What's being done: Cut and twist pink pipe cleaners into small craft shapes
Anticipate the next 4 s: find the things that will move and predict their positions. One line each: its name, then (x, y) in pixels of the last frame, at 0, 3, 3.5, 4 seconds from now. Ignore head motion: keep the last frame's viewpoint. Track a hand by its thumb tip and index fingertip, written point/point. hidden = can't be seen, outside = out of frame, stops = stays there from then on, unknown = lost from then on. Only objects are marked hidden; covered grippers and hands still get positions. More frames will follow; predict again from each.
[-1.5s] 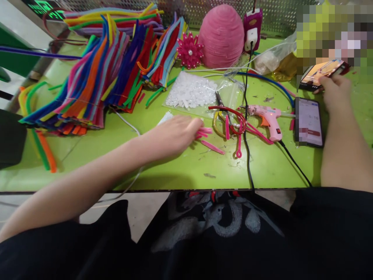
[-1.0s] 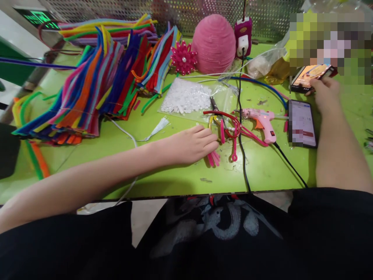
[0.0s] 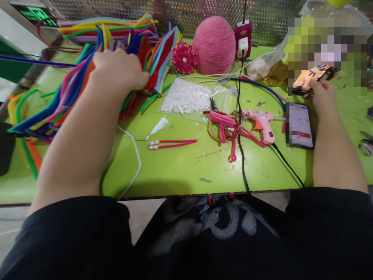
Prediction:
smartphone playing a video: (313, 79) (300, 78) stops
large multicolored pipe cleaner bundle: (67, 92) (92, 50) (89, 37) (90, 36)
left hand: (155, 74)/(136, 66) (119, 36)/(124, 29) unknown
right hand: (308, 85)/(307, 87) (127, 42)/(146, 47) (142, 46)/(155, 48) (134, 40)/(152, 51)

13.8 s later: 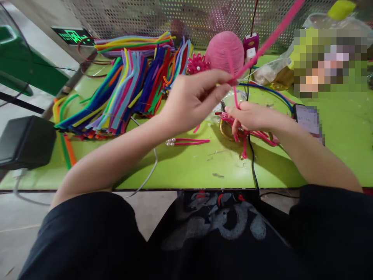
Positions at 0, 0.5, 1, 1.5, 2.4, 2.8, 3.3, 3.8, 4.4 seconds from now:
pair of long pink pipe cleaners: (235, 82) (227, 99) (220, 118) (210, 120) (199, 103) (197, 104) (200, 116) (208, 116) (226, 111)
left hand: (227, 86)/(231, 88) (225, 102)/(224, 112) (219, 123)/(215, 131) (209, 118)/(211, 113) (221, 81)/(217, 97) (222, 76)/(222, 73) (223, 81)/(226, 80) (219, 83)/(225, 82) (229, 94)/(236, 95)
right hand: (223, 109)/(232, 122) (228, 107)/(229, 103) (228, 129)/(213, 107) (227, 119)/(225, 117) (234, 105)/(233, 74) (203, 152)/(198, 134) (213, 162)/(200, 163) (244, 100)/(224, 109) (254, 55)/(248, 89)

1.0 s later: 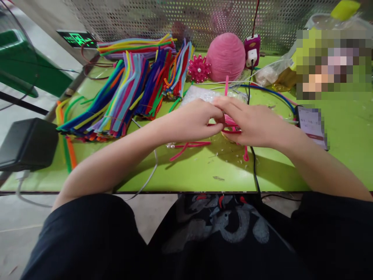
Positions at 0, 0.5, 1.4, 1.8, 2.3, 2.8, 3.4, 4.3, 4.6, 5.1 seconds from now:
pair of long pink pipe cleaners: (220, 121) (211, 123) (199, 105) (197, 107) (200, 119) (208, 119) (226, 114) (229, 120) (247, 113) (248, 120)
left hand: (220, 126)/(216, 133) (210, 120)/(211, 115) (222, 84)/(217, 100) (222, 78)/(223, 75) (224, 83)/(226, 82) (220, 85)/(226, 85) (230, 96)/(237, 97) (229, 119)/(240, 112) (224, 111)/(225, 110) (232, 107)/(229, 109)
right hand: (229, 131)/(214, 109) (228, 121)/(226, 119) (235, 108)/(234, 76) (203, 156)/(199, 137) (213, 166)/(200, 167) (244, 104)/(224, 113) (255, 57)/(249, 92) (260, 54)/(255, 82) (282, 34)/(276, 73) (225, 89)/(235, 105)

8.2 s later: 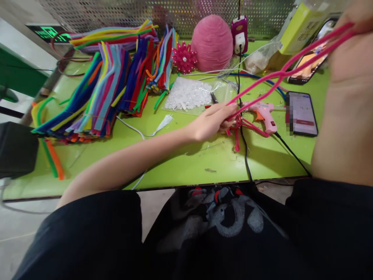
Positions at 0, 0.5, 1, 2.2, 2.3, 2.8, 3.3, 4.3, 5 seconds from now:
pair of long pink pipe cleaners: (279, 78) (259, 78) (226, 96) (216, 91) (215, 94) (238, 65) (235, 71) (241, 90) (244, 102)
left hand: (247, 99)/(231, 121) (207, 103)/(189, 130) (204, 84)/(200, 116) (193, 68)/(195, 94) (190, 77)/(192, 102) (200, 130)/(204, 103) (206, 51)/(235, 30) (244, 97)/(237, 115) (246, 98)/(239, 86)

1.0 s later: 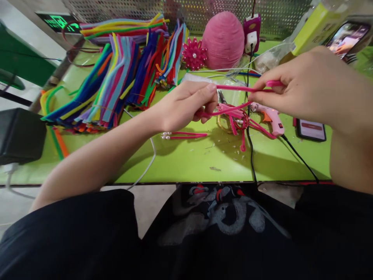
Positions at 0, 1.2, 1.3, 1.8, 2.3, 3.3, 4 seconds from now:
pair of long pink pipe cleaners: (239, 95) (227, 89) (226, 92) (253, 64) (251, 70) (255, 90) (258, 101)
left hand: (219, 81)/(211, 113) (208, 64)/(207, 91) (203, 73)/(202, 99) (207, 127)/(212, 101) (225, 48)/(255, 28) (257, 97)/(248, 115) (261, 97)/(254, 85)

